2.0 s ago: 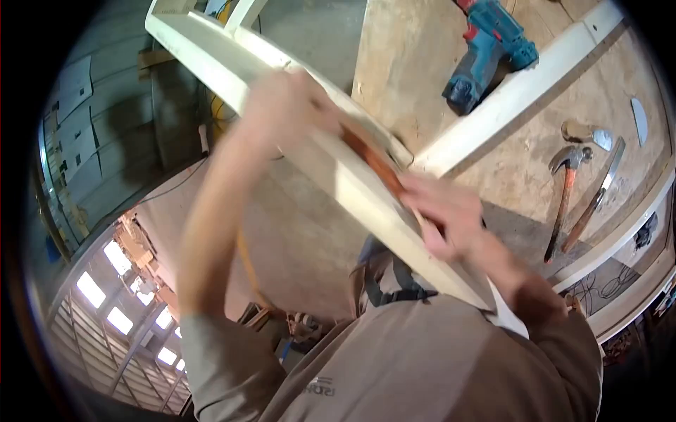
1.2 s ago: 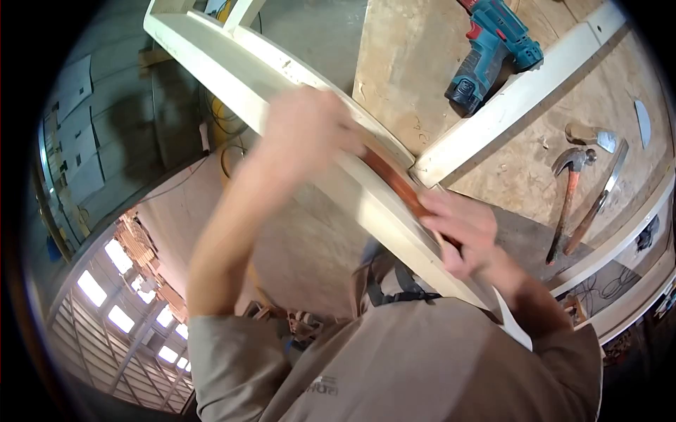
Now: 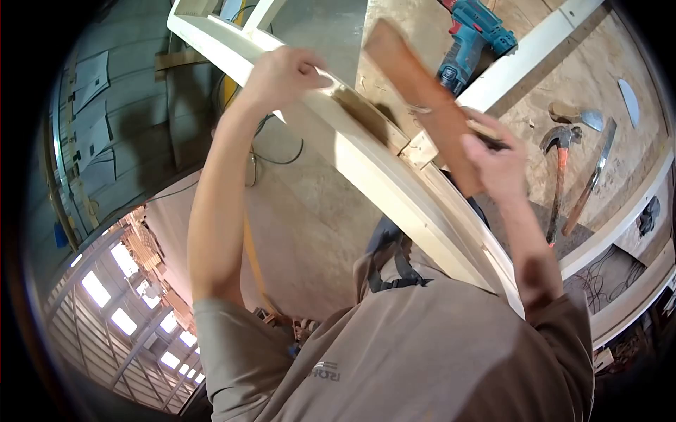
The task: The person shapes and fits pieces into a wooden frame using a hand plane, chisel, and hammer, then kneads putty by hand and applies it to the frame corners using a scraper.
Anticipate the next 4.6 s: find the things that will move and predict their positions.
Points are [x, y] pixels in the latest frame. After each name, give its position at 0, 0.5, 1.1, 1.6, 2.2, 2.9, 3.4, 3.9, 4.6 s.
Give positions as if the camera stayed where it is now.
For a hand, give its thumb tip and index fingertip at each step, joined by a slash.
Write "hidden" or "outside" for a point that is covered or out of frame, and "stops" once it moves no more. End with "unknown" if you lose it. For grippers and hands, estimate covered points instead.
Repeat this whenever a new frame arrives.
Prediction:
reddish wooden hand plane: [427, 105] [488, 136] [498, 114] [416, 103] [380, 69] [378, 75] [324, 100] [321, 93] [399, 171]
orange-handled claw hammer: [560, 175] [560, 175] [560, 175] [563, 168] [569, 207] [586, 201] [592, 282] [589, 192] [583, 194]
left hand: [325, 83]/[322, 71] [372, 108]/[367, 97] [474, 105]/[461, 93] [470, 119]/[455, 81] [328, 27]/[357, 24] [318, 46]/[347, 30] [332, 79]/[331, 16] [369, 81]/[292, 14] [518, 193]/[360, 2]
right hand: [464, 137]/[467, 110] [528, 170]/[510, 144] [532, 160]/[522, 128] [564, 191]/[579, 179] [552, 226]/[554, 210] [556, 236]/[549, 236] [570, 318]/[559, 295] [577, 224]/[553, 242] [566, 242]/[551, 262]

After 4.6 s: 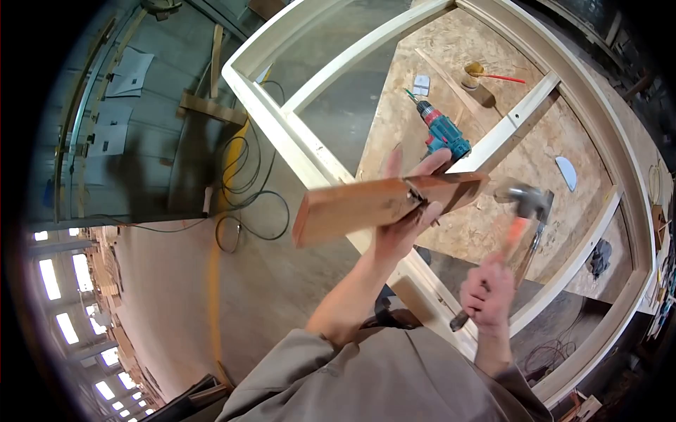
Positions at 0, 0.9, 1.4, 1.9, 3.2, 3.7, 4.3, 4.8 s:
reddish wooden hand plane: [396, 203] [372, 205] [400, 232] [384, 202] [403, 226] [404, 223] [371, 186] [403, 175]
orange-handled claw hammer: [511, 241] [488, 255] [444, 264] [436, 269] [438, 269] [439, 271] [444, 263] [460, 282]
left hand: [441, 210]/[391, 139] [380, 214]/[380, 182] [430, 211]/[420, 185] [416, 193]/[399, 167] [428, 195]/[412, 175] [428, 195]/[414, 182] [403, 178]/[377, 154] [388, 155]/[397, 150]
right hand: [491, 259]/[485, 275] [477, 268]/[477, 275] [439, 272]/[436, 279] [431, 286]/[429, 285] [434, 283]/[432, 287] [434, 288]/[431, 288] [442, 287]/[441, 287] [440, 281]/[445, 277]

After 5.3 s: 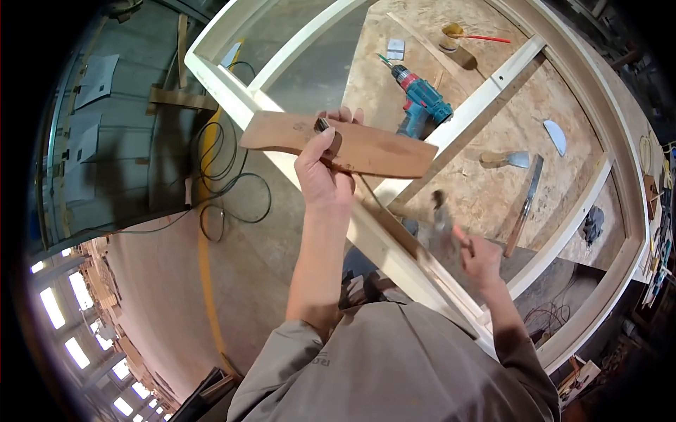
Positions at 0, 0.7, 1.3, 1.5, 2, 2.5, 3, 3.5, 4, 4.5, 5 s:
reddish wooden hand plane: [340, 145] [377, 157] [352, 195] [365, 205] [366, 205] [348, 190] [319, 163] [320, 165] [338, 181] [377, 138] [374, 122]
orange-handled claw hammer: [458, 234] [482, 204] stops
left hand: [330, 130]/[324, 114] [365, 133]/[358, 122] [319, 161]/[320, 155] [334, 174]/[333, 170] [329, 170]/[334, 165] [311, 157]/[314, 154] [287, 134]/[290, 131] [290, 134]/[292, 132] [306, 153]/[309, 146] [347, 122]/[327, 76] [372, 141]/[370, 130]
right hand: [462, 245]/[467, 238] [401, 205]/[398, 171] [393, 228]/[375, 213] [397, 234]/[387, 221] [396, 231]/[386, 223] [376, 211]/[365, 204] [348, 186]/[335, 179] [351, 190]/[340, 181] [366, 216]/[357, 204] [406, 182]/[406, 168] [427, 159]/[438, 123]

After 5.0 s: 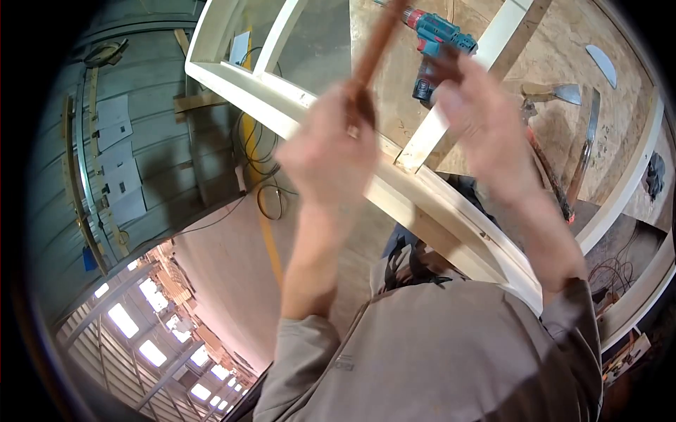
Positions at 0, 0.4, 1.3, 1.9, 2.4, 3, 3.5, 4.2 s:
reddish wooden hand plane: [368, 72] [402, 113] [609, 56] [543, 44] stops
orange-handled claw hammer: [546, 169] [546, 169] [546, 169] [546, 169] [546, 169] [546, 169] [546, 169] [530, 146]
long wooden-handled chisel: [585, 151] [585, 151] [586, 148] [587, 146] [499, 173] [249, 39] [286, 23] [405, 88]
teal cordless drill: [439, 38] [439, 38] [439, 38] [439, 38] [439, 38] [421, 35] [468, 10] hidden
left hand: [361, 95]/[352, 83] [341, 115]/[326, 95] [340, 153]/[355, 143] [332, 159]/[342, 151] [407, 161]/[448, 145] [235, 13]/[252, 11] outside [420, 38]/[423, 52]
right hand: [428, 103]/[445, 51] [436, 169]/[438, 148] [571, 90]/[582, 74] [579, 162]/[583, 164] [482, 183]/[487, 163] [411, 59]/[439, 21] outside [571, 163]/[580, 148]

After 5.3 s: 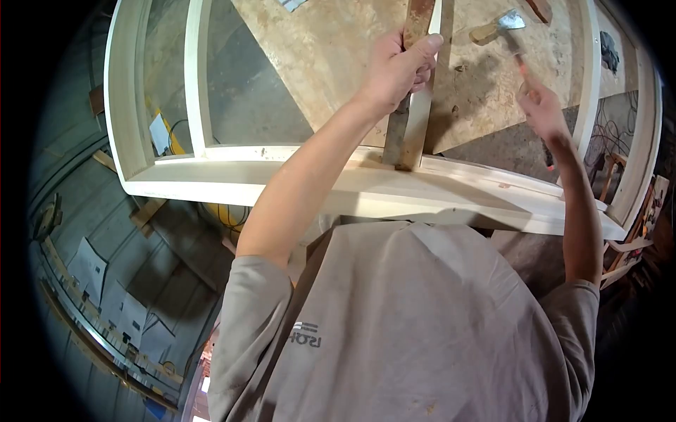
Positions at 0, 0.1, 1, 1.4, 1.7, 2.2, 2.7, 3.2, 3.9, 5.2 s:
orange-handled claw hammer: [527, 76] [534, 70] [533, 15] [521, 36] [527, 52] [515, 36] [520, 13] [486, 18] [503, 50] [476, 40]
long wooden-handled chisel: [408, 82] [406, 81] [407, 85] [380, 105] [362, 77] [380, 84] [386, 81] [387, 77] [361, 78] [339, 76]
left hand: [444, 37]/[422, 54] [443, 38]/[422, 52] [444, 42]/[425, 48] [391, 29]/[379, 50] [370, 13]/[358, 31] [410, 33]/[401, 40] [414, 31]/[406, 44] [416, 33]/[406, 44] [382, 23]/[369, 39] [355, 14]/[347, 33]
right hand: [519, 98]/[520, 94] [520, 80]/[519, 76] [517, 20]/[509, 12] [507, 45]/[500, 42] [514, 66]/[507, 63] [506, 46]/[500, 43] [509, 19]/[501, 13] [493, 18]/[485, 7] [492, 68]/[486, 63] [467, 54]/[463, 54]

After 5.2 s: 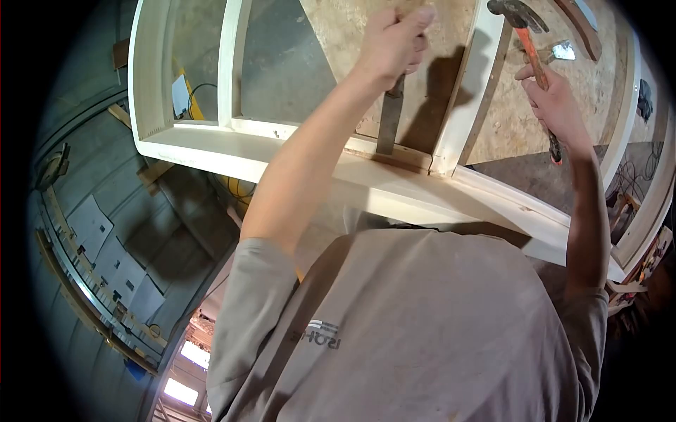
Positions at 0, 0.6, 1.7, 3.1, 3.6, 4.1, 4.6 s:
orange-handled claw hammer: [537, 69] [542, 43] [535, 45] [548, 47] [547, 31] [561, 51] [563, 73]
long wooden-handled chisel: [397, 72] [387, 74] [369, 74] [398, 78] [424, 83] [347, 88] [404, 80]
left hand: [426, 12]/[413, 30] [411, 13]/[399, 34] [385, 6]/[371, 30] [430, 12]/[415, 30] [470, 39]/[449, 54] [337, 21]/[327, 47] [433, 11]/[398, 26]
right hand: [524, 79]/[519, 77] [525, 18]/[514, 5] [523, 52]/[517, 48] [533, 48]/[526, 44] [534, 31]/[520, 23] [545, 54]/[536, 47] [547, 73]/[541, 68]

